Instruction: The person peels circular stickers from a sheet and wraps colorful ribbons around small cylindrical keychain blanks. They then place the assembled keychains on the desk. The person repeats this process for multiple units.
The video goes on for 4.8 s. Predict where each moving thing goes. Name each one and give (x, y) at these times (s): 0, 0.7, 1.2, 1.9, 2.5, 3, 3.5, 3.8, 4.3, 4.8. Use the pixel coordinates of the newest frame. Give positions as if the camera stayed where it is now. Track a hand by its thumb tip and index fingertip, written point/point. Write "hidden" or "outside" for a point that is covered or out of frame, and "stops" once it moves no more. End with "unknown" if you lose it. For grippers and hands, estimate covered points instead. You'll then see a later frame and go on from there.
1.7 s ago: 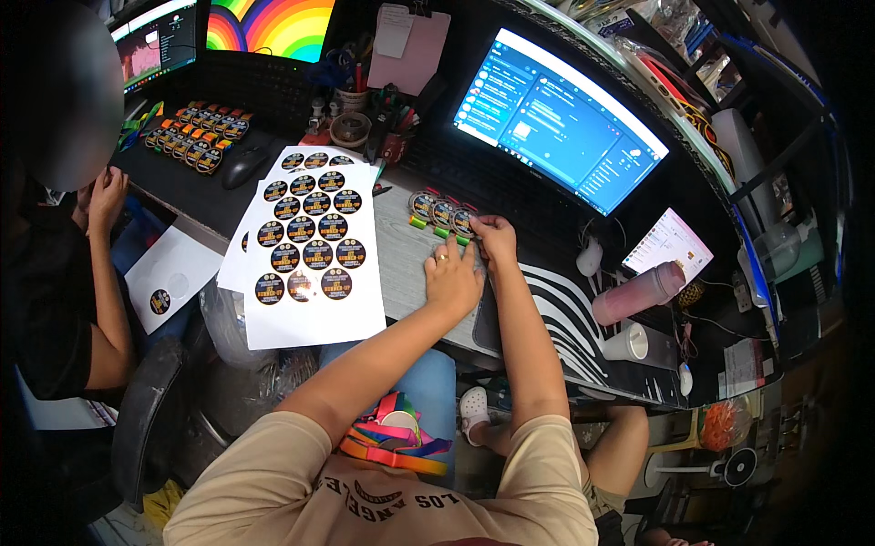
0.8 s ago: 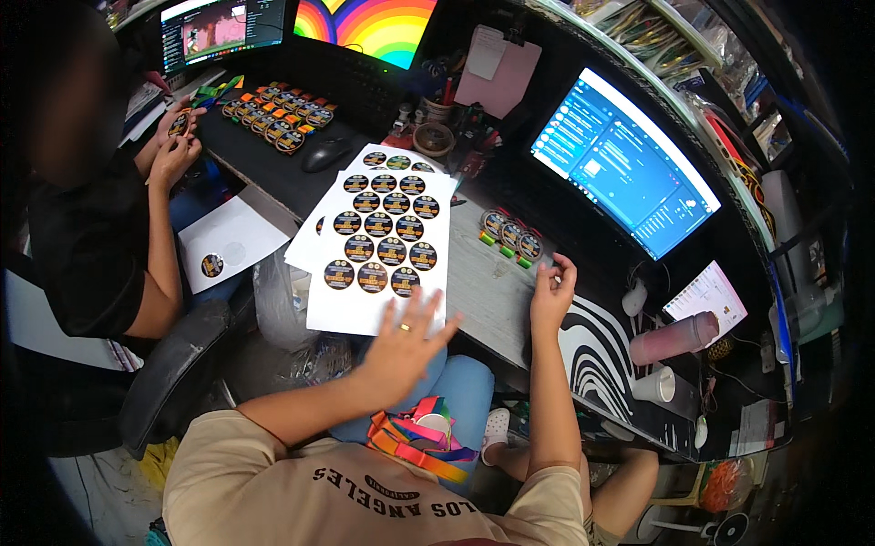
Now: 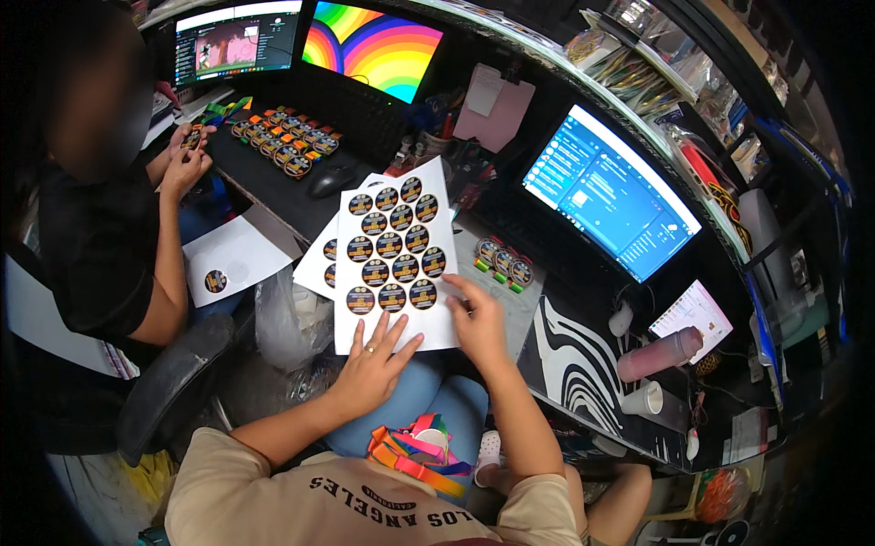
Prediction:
white sheet of fifteen round stickers: (394, 254) (553, 296) (453, 318) hidden hidden hidden hidden hidden hidden hidden
white sheet of eighteen round stickers: (323, 257) (379, 247) (388, 214) (391, 267) stops
bronze medal with rainbow ribbon: (431, 440) (431, 440) (431, 440) (431, 440) (429, 441) (428, 442) (457, 430) (505, 423) (490, 404) (375, 391)
left hand: (399, 368)/(422, 340) (377, 315)/(382, 303) (358, 235)/(354, 216) (410, 362)/(428, 339) (375, 382)/(375, 370) (403, 417)/(407, 406) (415, 418)/(421, 411) (441, 452)/(449, 448) (328, 426)/(327, 436) (376, 391)/(389, 357)
right hand: (450, 301)/(447, 275) (589, 366)/(604, 347) (509, 367)/(518, 344) (467, 305)/(464, 295) (441, 367)/(444, 357) (438, 440)/(443, 434) (472, 419)/(474, 416) (528, 414)/(533, 412) (509, 397)/(515, 392) (393, 386)/(394, 380)

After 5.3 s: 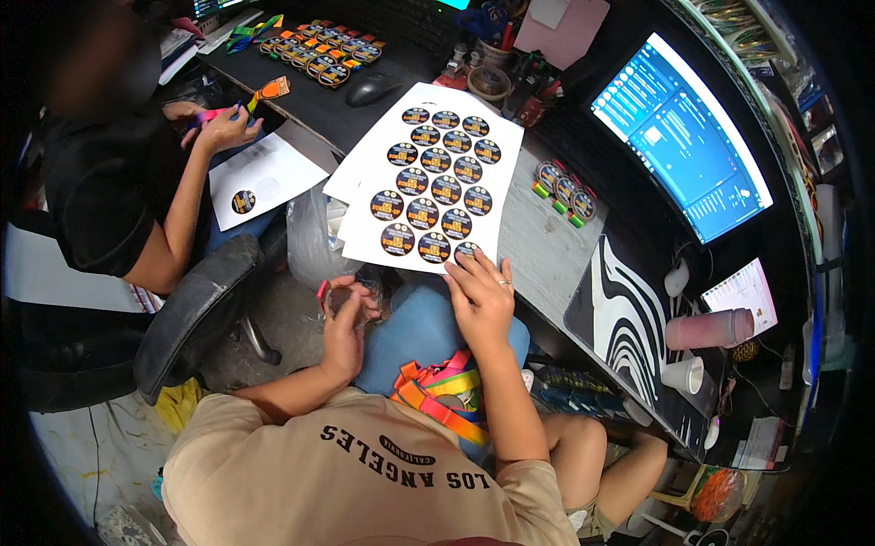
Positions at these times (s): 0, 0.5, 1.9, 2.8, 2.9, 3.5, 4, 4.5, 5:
white sheet of eighteen round stickers: (435, 184) (425, 235) (439, 244) (442, 241) (443, 241) (446, 242) stops
bronze medal with rainbow ribbon: (344, 303) (338, 259) (377, 275) (378, 274) (378, 274) (383, 275) stops
left hand: (349, 292)/(350, 278) (354, 238)/(377, 235) (397, 317)/(427, 261) (398, 315)/(424, 263) (400, 315)/(423, 263) (401, 315)/(422, 266) (405, 315)/(423, 266) (402, 277)/(424, 261) (402, 275)/(419, 258)
right hand: (451, 278)/(450, 266) (477, 331)/(475, 319) (456, 268)/(465, 254) (457, 269)/(461, 262) (458, 270)/(460, 263) (458, 267)/(463, 259) (456, 269)/(462, 264) (455, 272)/(460, 264) (458, 273)/(465, 258)

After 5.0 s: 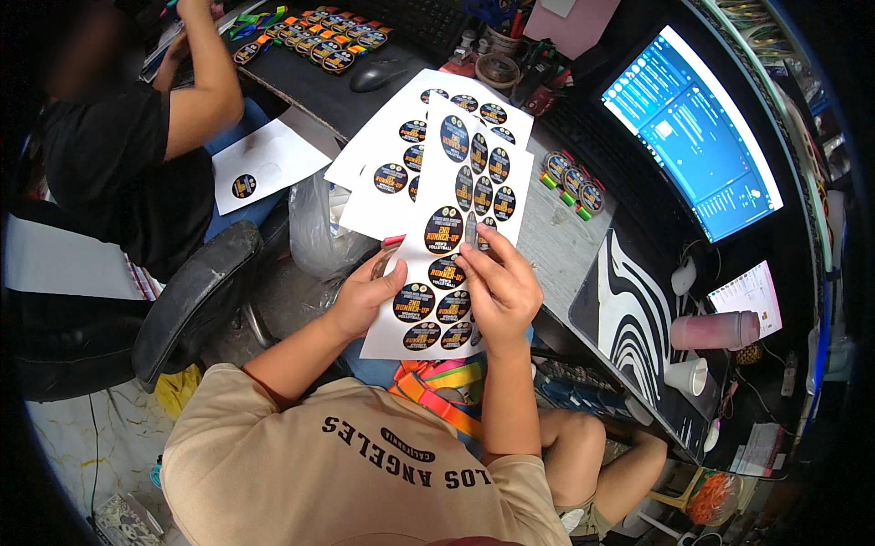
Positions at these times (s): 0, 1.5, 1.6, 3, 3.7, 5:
left hand: (403, 263)/(422, 246) (403, 276)/(429, 263) (403, 276)/(429, 264) (406, 281)/(435, 257) (429, 291)/(454, 266) (438, 308)/(458, 282)
right hand: (461, 262)/(469, 247) (459, 273)/(466, 268) (459, 274)/(466, 269) (454, 283)/(481, 274) (471, 290)/(492, 283) (482, 297)/(490, 291)

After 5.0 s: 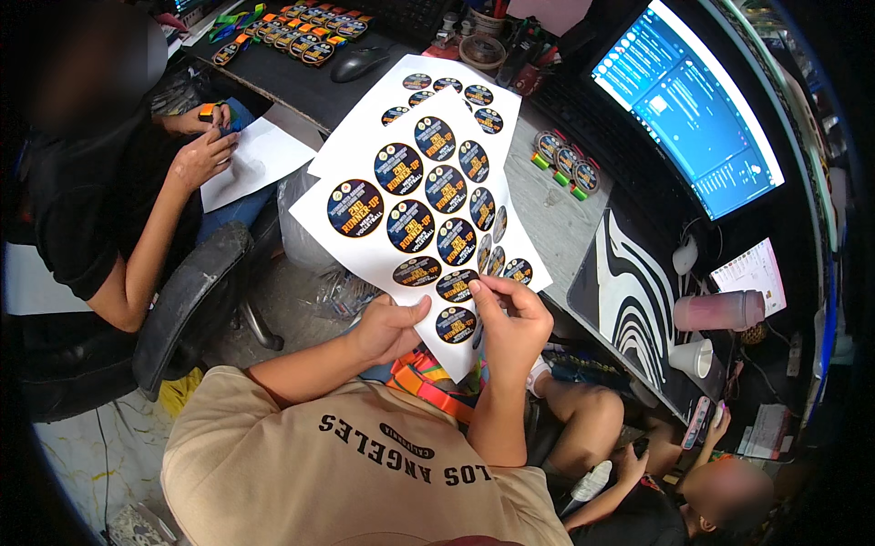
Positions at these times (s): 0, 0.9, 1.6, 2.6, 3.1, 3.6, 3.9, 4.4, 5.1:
white sheet of eighteen round stickers: (431, 229) (424, 213) (411, 211) (398, 213) (392, 213) (391, 218) (386, 216) (408, 203) (481, 284)
left hand: (430, 300)/(450, 271) (407, 299)/(428, 260) (397, 317)/(416, 267) (399, 328)/(411, 271) (397, 330)/(411, 272) (400, 335)/(413, 275) (398, 335)/(411, 275) (395, 323)/(408, 268) (438, 285)/(445, 246)
right hand: (475, 285)/(484, 278) (459, 301)/(466, 293) (458, 316)/(479, 299) (454, 324)/(468, 311) (454, 327)/(467, 318) (453, 322)/(473, 314) (452, 327)/(464, 319) (458, 313)/(471, 304) (473, 318)/(484, 298)

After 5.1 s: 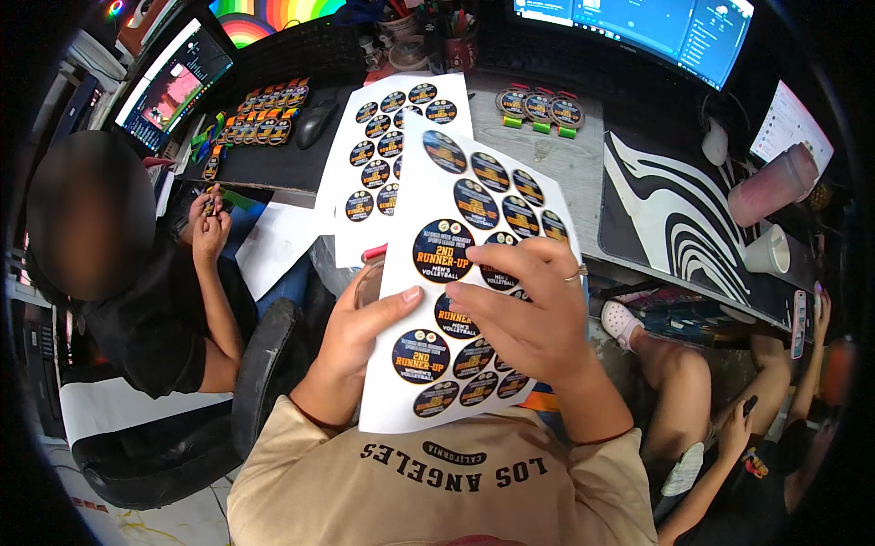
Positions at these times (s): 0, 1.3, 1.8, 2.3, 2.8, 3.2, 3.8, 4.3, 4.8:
white sheet of eighteen round stickers: (465, 273) (468, 299) (468, 299) (470, 296) (470, 297) (472, 296) (472, 295) (471, 295) (478, 274)
bronze medal with rainbow ribbon: (370, 281) (405, 284) (405, 285) (402, 286) (404, 289) (405, 290) (404, 290) (408, 284) (398, 274)
round black runner-up sticker: (459, 311) (476, 323) (476, 327) (476, 329) (478, 330) (477, 331) (477, 329) (478, 324) (478, 292)
left hand: (416, 291)/(425, 250) (432, 292)/(440, 269) (430, 288)/(442, 267) (428, 293)/(444, 267) (429, 296)/(442, 270) (428, 297)/(435, 270) (432, 297)/(445, 268) (428, 283)/(442, 265) (418, 271)/(431, 252)
right hand: (472, 309)/(461, 287) (483, 310)/(486, 305) (489, 315)/(487, 304) (483, 321)/(487, 306) (481, 321)/(487, 309) (482, 324)/(489, 315) (490, 318)/(488, 313) (488, 308)/(492, 302) (509, 292)/(519, 264)

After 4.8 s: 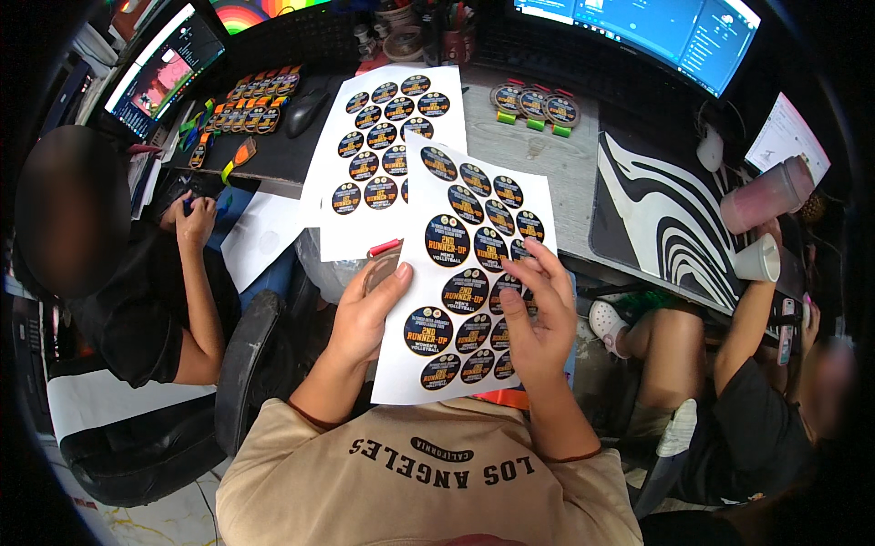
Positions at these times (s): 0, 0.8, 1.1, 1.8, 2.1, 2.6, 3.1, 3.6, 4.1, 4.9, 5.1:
white sheet of eighteen round stickers: (468, 273) (475, 270) (475, 252) (409, 192) stops
bronze medal with rainbow ribbon: (384, 270) (386, 267) (373, 256) (223, 199) (386, 335) (495, 351) (495, 350) (499, 362) (498, 379) stops
round black runner-up sticker: (466, 291) (461, 293) (462, 320) (582, 303) (572, 362) (534, 369) (534, 351) (508, 371) (501, 383) stops
left hand: (405, 268)/(419, 248) (405, 263)/(416, 248) (391, 250)/(399, 231) (220, 181)/(226, 161) (316, 279)/(431, 280) (465, 298)/(537, 313) (467, 300)/(532, 318) (472, 310)/(537, 329) (469, 327)/(537, 342) (466, 332)/(536, 345) (464, 336)/(537, 346)
right hand: (498, 292)/(509, 263) (490, 308)/(481, 298) (494, 335)/(479, 331) (563, 347)/(590, 338) (565, 379)/(588, 373) (558, 371)/(565, 352) (557, 364)/(566, 345) (527, 376)/(578, 306) (524, 390)/(563, 331) (524, 392)/(560, 339) (523, 392)/(558, 344)

